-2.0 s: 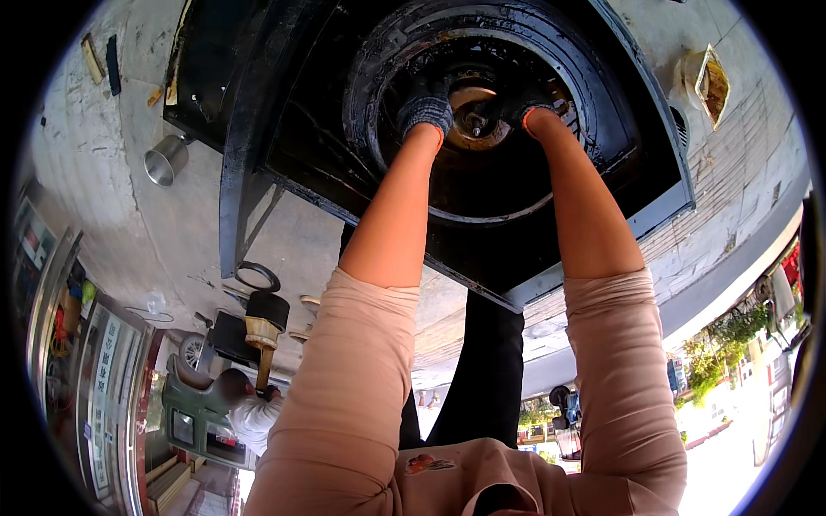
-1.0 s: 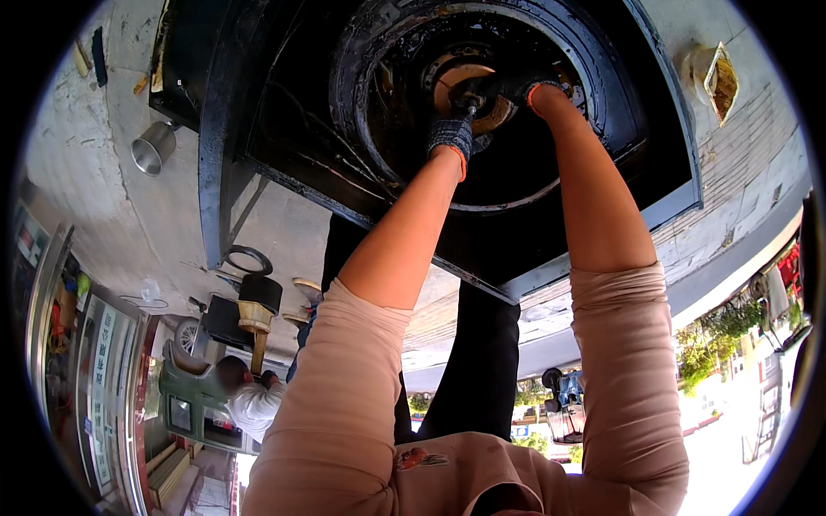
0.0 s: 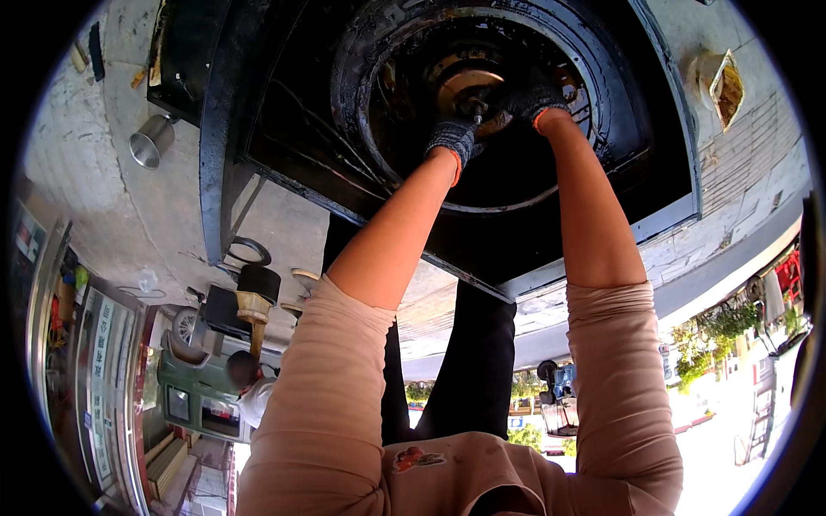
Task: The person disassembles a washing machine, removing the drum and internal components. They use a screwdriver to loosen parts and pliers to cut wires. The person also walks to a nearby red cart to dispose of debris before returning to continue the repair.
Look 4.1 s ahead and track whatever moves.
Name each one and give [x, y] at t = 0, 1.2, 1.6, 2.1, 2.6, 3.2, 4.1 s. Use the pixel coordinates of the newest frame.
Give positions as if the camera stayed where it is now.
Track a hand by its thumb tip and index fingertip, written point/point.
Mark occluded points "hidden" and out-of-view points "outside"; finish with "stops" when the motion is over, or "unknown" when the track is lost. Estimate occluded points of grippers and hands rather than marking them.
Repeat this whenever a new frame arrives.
round brass-colored motor: [471, 97] [481, 99] [483, 98] [477, 96] [488, 99] stops
left hand: [482, 109]/[465, 119] [483, 50]/[461, 33] [487, 51]/[464, 34] [473, 45]/[445, 34] [484, 51]/[453, 40] [474, 47]/[449, 38] [428, 83]/[444, 97]
right hand: [486, 93]/[502, 69] [475, 100]/[461, 94] [465, 94]/[455, 85] [471, 99]/[454, 94] [471, 100]/[473, 100] [464, 93]/[469, 81] [475, 97]/[470, 93]

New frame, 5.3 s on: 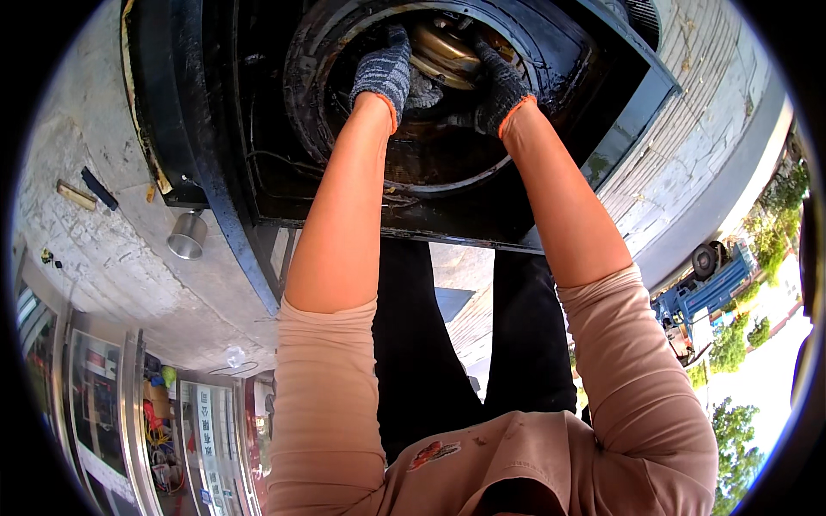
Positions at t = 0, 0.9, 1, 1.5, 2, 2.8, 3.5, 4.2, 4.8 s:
round brass-colored motor: [444, 54] [456, 112] [454, 128] [458, 174] [450, 180] [456, 176] [474, 180] [456, 137] [465, 88]
left hand: [404, 29]/[393, 43] [419, 127]/[439, 168] [418, 156]/[433, 189] [390, 145]/[388, 128] [431, 73]/[431, 96] [438, 85]/[440, 84] [447, 89]/[436, 102] [383, 83]/[375, 98] [395, 72]/[387, 72]
right hand: [472, 32]/[450, 65] [487, 109]/[477, 101] [483, 126]/[474, 116] [487, 171]/[481, 157] [460, 185]/[467, 162] [460, 192]/[475, 155] [470, 199]/[490, 163] [449, 145]/[473, 135] [443, 101]/[492, 84]

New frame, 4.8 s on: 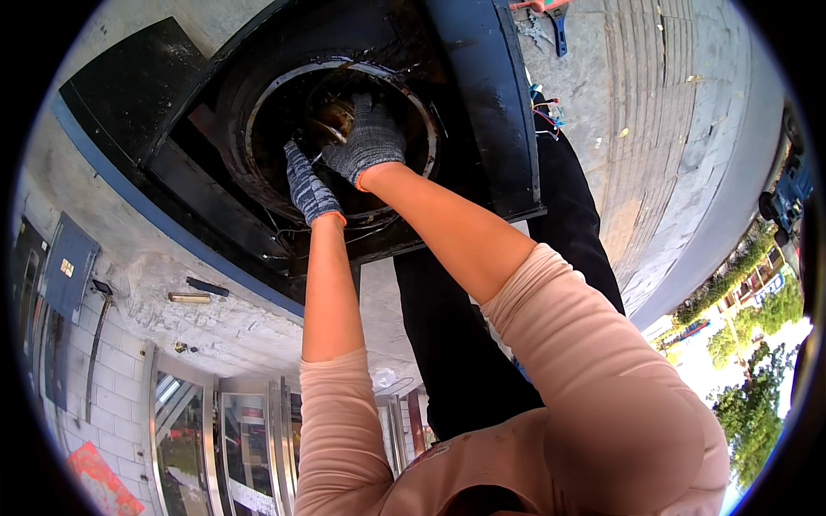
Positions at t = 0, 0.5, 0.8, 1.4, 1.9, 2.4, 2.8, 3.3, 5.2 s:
round brass-colored motor: [333, 124] [375, 109] stops
bundle of colored wires: [549, 116] [549, 116] [549, 116] [484, 121] [501, 117] [497, 100] [516, 107] [535, 99] [535, 99]
left hand: [291, 147]/[302, 140] [294, 174]/[311, 153] [393, 200]/[371, 171] [461, 173]/[427, 166] [451, 181]/[419, 173] [452, 181]/[423, 174] [450, 182]/[423, 174] [452, 181]/[426, 172] [508, 140]/[466, 128]
right hand: [328, 145]/[366, 93] [353, 200]/[341, 135] [602, 87]/[593, 62] [502, 124]/[493, 124] [476, 117]/[473, 108] [496, 80]/[494, 78] [497, 90]/[503, 100] [575, 36]/[568, 33] [600, 58]/[608, 49]

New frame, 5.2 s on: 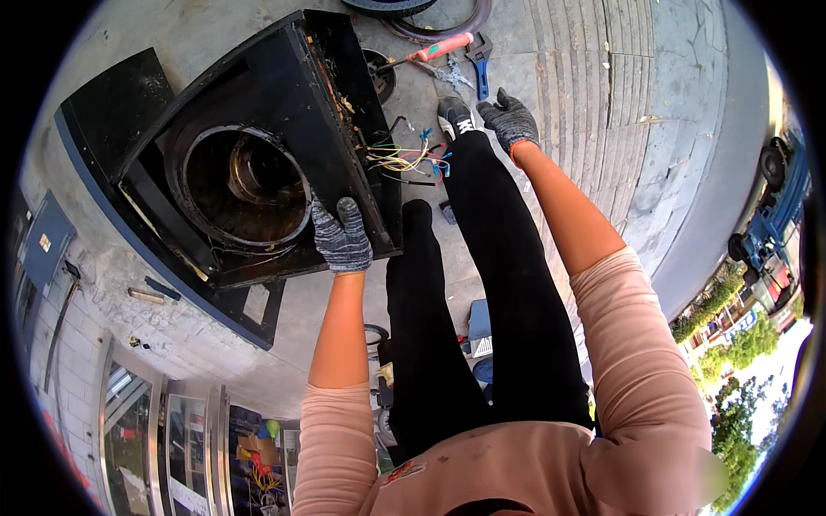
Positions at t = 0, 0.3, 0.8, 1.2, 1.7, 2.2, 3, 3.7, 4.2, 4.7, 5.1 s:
bundle of colored wires: [407, 157] [407, 157] [407, 157] [407, 157] [407, 157] [407, 157] [389, 158] [385, 157] [386, 155] [395, 160] [396, 161]
metal cutting pliers: [449, 75] [449, 75] [456, 110] [461, 146] [456, 157] [476, 167] [427, 174] [402, 166] [405, 161] [414, 173] [413, 180]
left hand: [346, 199]/[318, 188] [337, 209]/[310, 201] [325, 235]/[299, 228] [329, 215]/[295, 210] [433, 163]/[433, 157] [450, 136]/[448, 139] [378, 169]/[373, 174] [383, 174]/[377, 168] [388, 171]/[382, 167] [392, 180]/[384, 173] [388, 183]/[383, 177]
right hand: [481, 105]/[500, 94] [452, 97]/[456, 76] [410, 63]/[413, 57] [479, 134]/[477, 130] [500, 146]/[486, 137] [475, 198]/[461, 146] [440, 177]/[435, 188] [406, 175]/[401, 184] [409, 174]/[409, 183] [420, 188]/[415, 197] [424, 215]/[418, 214]

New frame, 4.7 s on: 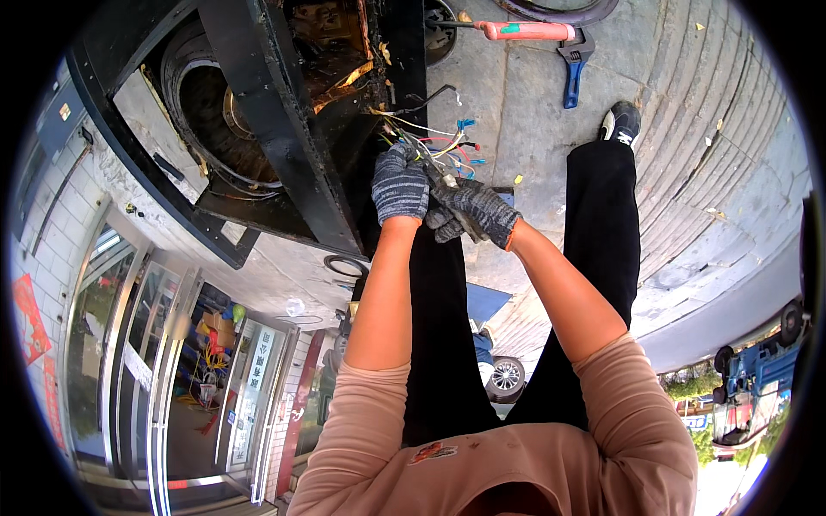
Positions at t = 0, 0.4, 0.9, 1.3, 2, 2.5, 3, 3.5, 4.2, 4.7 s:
metal cutting pliers: [438, 173] [436, 177] [441, 177] [443, 179] [440, 165] [449, 138] hidden hidden hidden hidden
left hand: [415, 162]/[410, 150] [409, 163]/[407, 153] [419, 164]/[412, 166] [423, 161]/[424, 162] [452, 212]/[428, 190] [429, 179]/[416, 162] [452, 142]/[452, 134] [445, 137]/[439, 126] [440, 131]/[438, 118] [456, 133]/[453, 125]
right hand: [437, 193]/[429, 197] [429, 222]/[426, 215] [433, 201]/[436, 191] [442, 192]/[445, 181] [442, 207]/[446, 204] [459, 174]/[458, 170] [486, 154]/[475, 152] [477, 155]/[468, 163] [467, 162]/[462, 170] [479, 149]/[471, 155]

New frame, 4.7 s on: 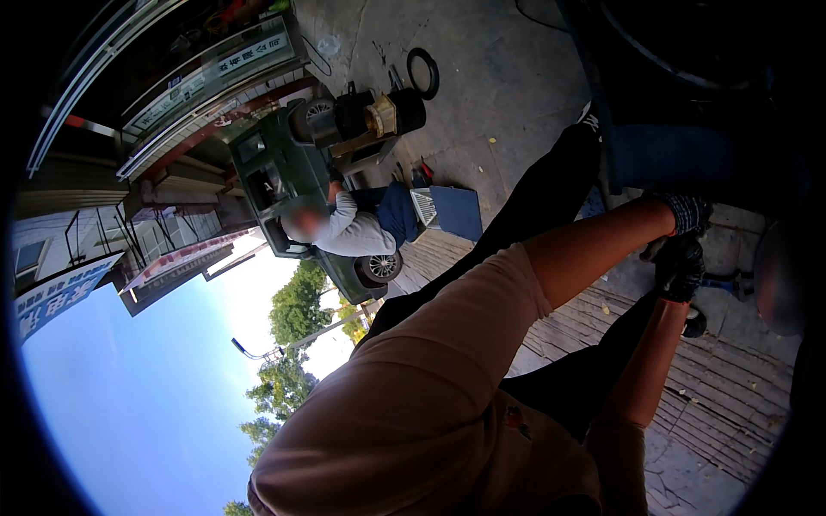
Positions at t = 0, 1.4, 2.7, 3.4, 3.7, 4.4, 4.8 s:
bundle of colored wires: hidden [687, 186] [696, 197] [695, 199] [696, 196] [738, 259] [738, 259]
metal cutting pliers: hidden [683, 226] [685, 226] [688, 235] [670, 252] [703, 276] [731, 279]
left hand: [704, 223]/[701, 209] [681, 184]/[681, 173] [686, 193]/[685, 179] [690, 195]/[689, 185] [684, 212]/[687, 198] [709, 160]/[735, 136] [702, 153]/[716, 112]
right hand: [695, 246]/[687, 237] [655, 240]/[650, 238] [653, 234]/[652, 226] [656, 233]/[657, 225] [642, 255]/[642, 248] [691, 259]/[699, 286] [718, 224]/[723, 212]

